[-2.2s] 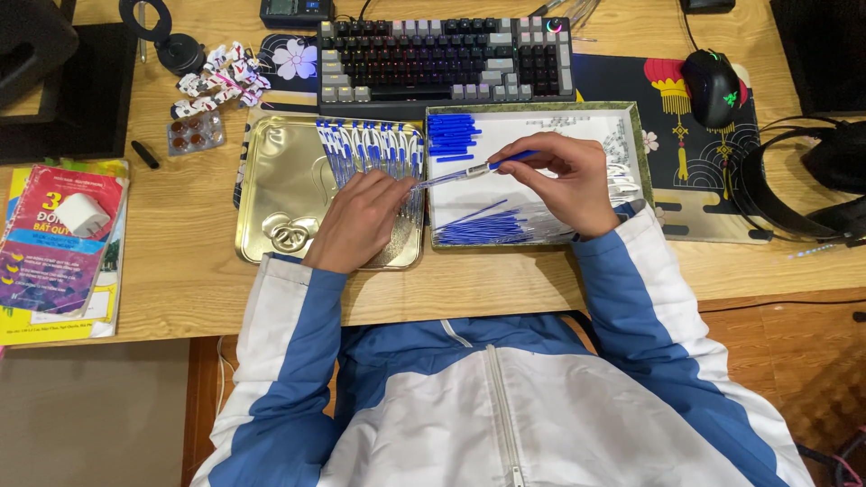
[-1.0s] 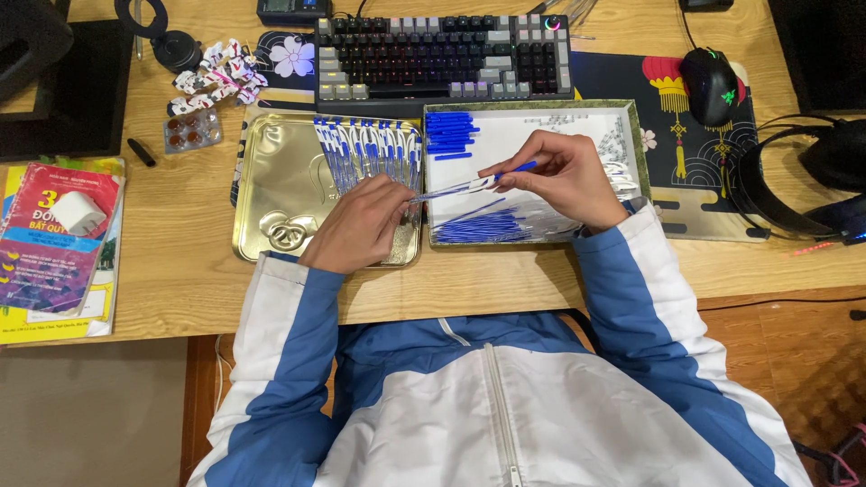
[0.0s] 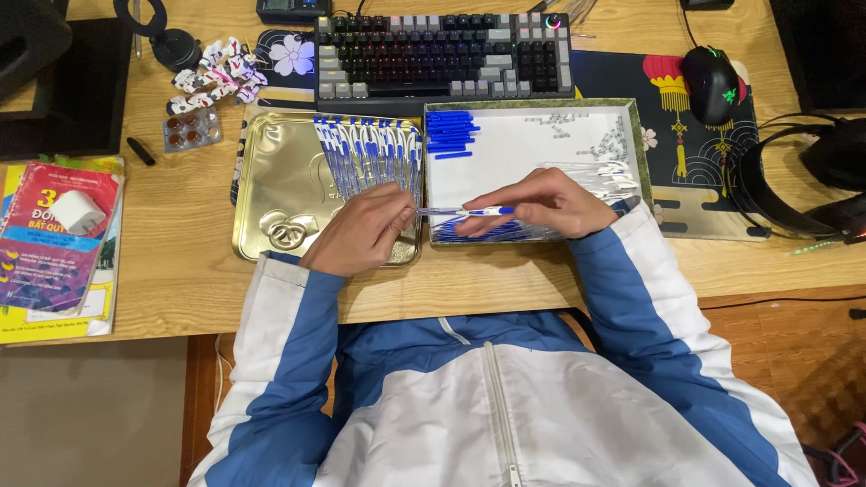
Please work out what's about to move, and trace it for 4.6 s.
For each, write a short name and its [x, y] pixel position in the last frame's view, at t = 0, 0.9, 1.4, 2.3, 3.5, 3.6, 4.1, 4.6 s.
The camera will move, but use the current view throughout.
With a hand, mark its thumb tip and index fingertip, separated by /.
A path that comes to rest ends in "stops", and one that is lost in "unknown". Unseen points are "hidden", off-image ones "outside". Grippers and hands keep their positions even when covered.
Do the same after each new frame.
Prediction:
clear pen barrel with white clip: [456, 211] [453, 194] [429, 188] [323, 164] stops
blue pen plunger: [497, 211] [478, 187] [454, 174] hidden hidden hidden hidden hidden
left hand: [410, 207]/[407, 228] [417, 207]/[411, 217] [414, 201]/[422, 189] [337, 187]/[311, 161] [338, 179]/[311, 158] [335, 175]/[309, 155] [326, 169]/[318, 156] [329, 171]/[326, 159]
right hand: [512, 211]/[462, 207] [469, 197]/[467, 183] [466, 185]/[460, 151] [482, 175]/[469, 149] [554, 157]/[548, 147] [564, 153]/[558, 144] [567, 183]/[563, 170] [569, 185]/[568, 173]

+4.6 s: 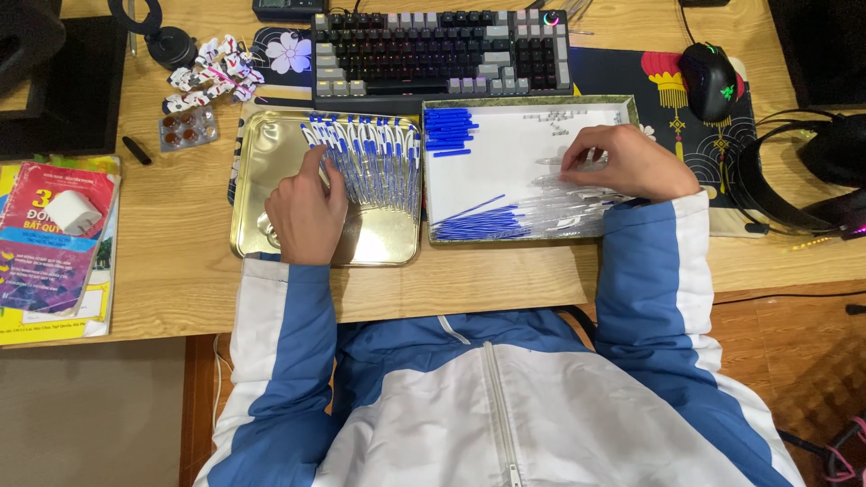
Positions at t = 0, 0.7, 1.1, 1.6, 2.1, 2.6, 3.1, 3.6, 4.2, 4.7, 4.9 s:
clear pen barrel with white clip: [575, 166] [534, 157] [468, 198] [472, 205] [475, 204] [479, 206] [479, 206] [479, 207] [467, 164] stops
small metal spring: hidden hidden hidden hidden hidden hidden hidden [557, 124] [512, 148] hidden hidden
left hand: [327, 168]/[324, 156] [372, 174]/[385, 153] [430, 210]/[438, 184] [434, 211]/[445, 202] [432, 208]/[439, 196] [433, 206]/[443, 204] [433, 209]/[443, 205] [434, 211]/[444, 198] [411, 187]/[424, 173] stops
right hand: [568, 181]/[567, 169] [526, 162]/[520, 152] [469, 201]/[464, 199] [466, 204]/[458, 206] [564, 140]/[565, 108] [572, 137]/[575, 133] [556, 147]/[553, 142] [568, 137]/[556, 120] [522, 157]/[517, 143] [519, 152]/[515, 137] [517, 153]/[511, 137]

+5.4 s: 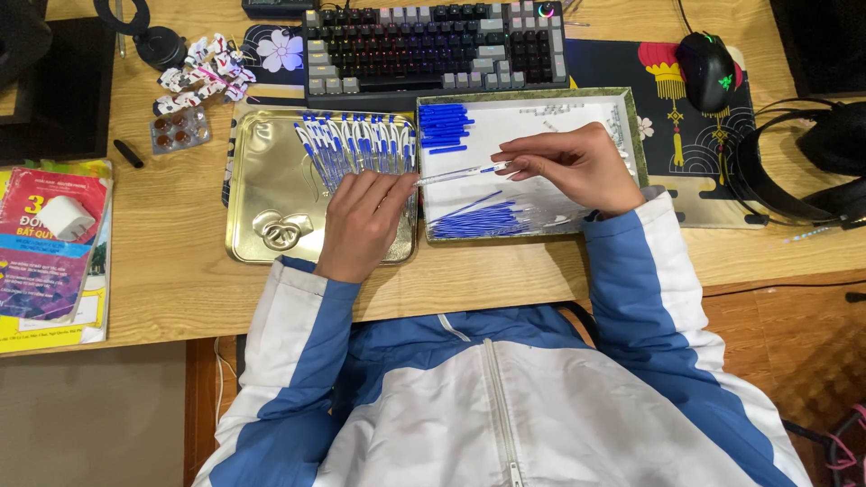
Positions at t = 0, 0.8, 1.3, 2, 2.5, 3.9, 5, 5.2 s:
thin blue ink refill: [467, 206] [467, 206] [462, 212] [466, 217] [463, 204] [450, 166] stops
blue pen plunger: [447, 149] [447, 149] [447, 149] [447, 149] [447, 149] [447, 149] [461, 155] [472, 170]
right hand: [515, 162]/[499, 146] [498, 212]/[480, 173] [486, 219]/[476, 209] [484, 223]/[483, 218] [488, 211]/[482, 203] [466, 196]/[461, 169] [477, 186]/[473, 180] [479, 188]/[482, 186]

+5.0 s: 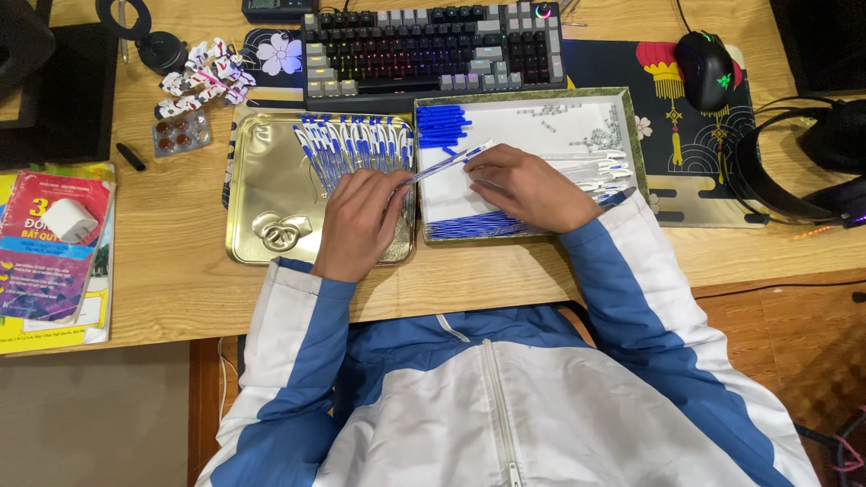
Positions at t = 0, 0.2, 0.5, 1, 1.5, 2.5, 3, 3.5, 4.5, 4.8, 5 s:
clear pen barrel with white clip: [452, 161] [452, 161] [454, 161] [455, 163] [450, 159] [454, 169] [455, 182] [454, 179] [462, 197] stops
thin blue ink refill: [447, 164] [447, 164] [448, 164] [450, 166] [444, 162] [448, 172] [450, 184] [448, 181] [454, 197] stops
blue pen plunger: [457, 156] [468, 171] [467, 173] [482, 166] [508, 147] [519, 144] [515, 171] [508, 164] [493, 197] [488, 199] [483, 195]
left hand: [404, 190]/[413, 177] [404, 189]/[413, 176] [405, 189]/[413, 176] [406, 190]/[413, 178] [404, 187]/[411, 177] [404, 194]/[414, 180] [407, 197]/[418, 187] [409, 197]/[421, 183] stops
right hand: [474, 187]/[470, 180] [476, 189]/[479, 186] [481, 187]/[476, 172] [484, 176]/[490, 170] [503, 150]/[500, 141] [511, 148]/[511, 140] [495, 181]/[500, 175] [491, 173]/[485, 165] [500, 202]/[468, 198] stops

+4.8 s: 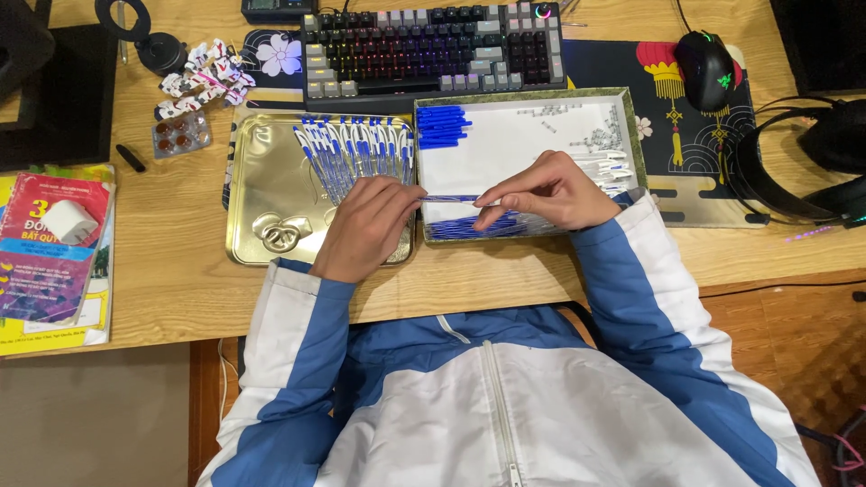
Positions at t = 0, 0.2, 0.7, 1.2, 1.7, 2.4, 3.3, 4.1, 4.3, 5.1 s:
clear pen barrel with white clip: [463, 199] [460, 196] [467, 193] [452, 204] [347, 137] [310, 166] [301, 163] hidden hidden [298, 162]
blue pen plunger: [489, 200] [484, 197] [495, 188] [481, 201] [349, 109] hidden hidden hidden hidden hidden
left hand: [417, 205]/[427, 193] [414, 202]/[421, 191] [420, 207]/[428, 195] [426, 216]/[439, 196] [358, 174]/[348, 137] [317, 182]/[300, 160] [333, 167]/[295, 146] [318, 158]/[292, 136] [312, 148]/[284, 123] [399, 154]/[431, 124]
right hand: [499, 204]/[476, 206] [494, 204]/[472, 202] [473, 202]/[458, 193] [459, 214]/[436, 192] [468, 189]/[460, 121] [465, 196]/[442, 162] [534, 175]/[528, 161] [538, 183]/[533, 173] [537, 183]/[536, 177] [526, 157]/[533, 146]

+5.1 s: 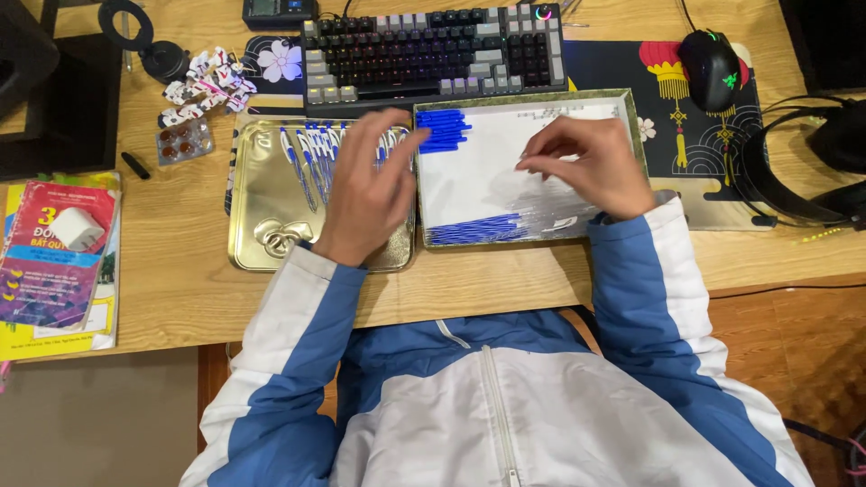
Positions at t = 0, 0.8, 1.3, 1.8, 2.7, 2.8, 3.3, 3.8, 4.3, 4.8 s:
clear pen barrel with white clip: [555, 161] [490, 193] [508, 167] [505, 157] [484, 150] [482, 149] [482, 152] [485, 157] [488, 158] [489, 164]
small metal spring: hidden hidden hidden hidden hidden hidden [578, 129] [548, 124] [534, 140] hidden
left hand: [398, 162]/[429, 132] [482, 200]/[486, 190] [462, 183]/[469, 168] [457, 179]/[463, 159] [453, 173]/[456, 161] [452, 173]/[455, 160] [453, 174]/[454, 163] [454, 178]/[460, 165] [453, 177]/[456, 169] [452, 180]/[459, 175]
right hand: [525, 164]/[532, 152] [484, 212]/[472, 186] [505, 179]/[491, 165] [550, 116]/[528, 133] [578, 137]/[575, 131] [578, 138]/[577, 131] [584, 139]/[578, 118] [551, 132]/[544, 112] [544, 144]/[539, 137] [534, 154]/[529, 148]

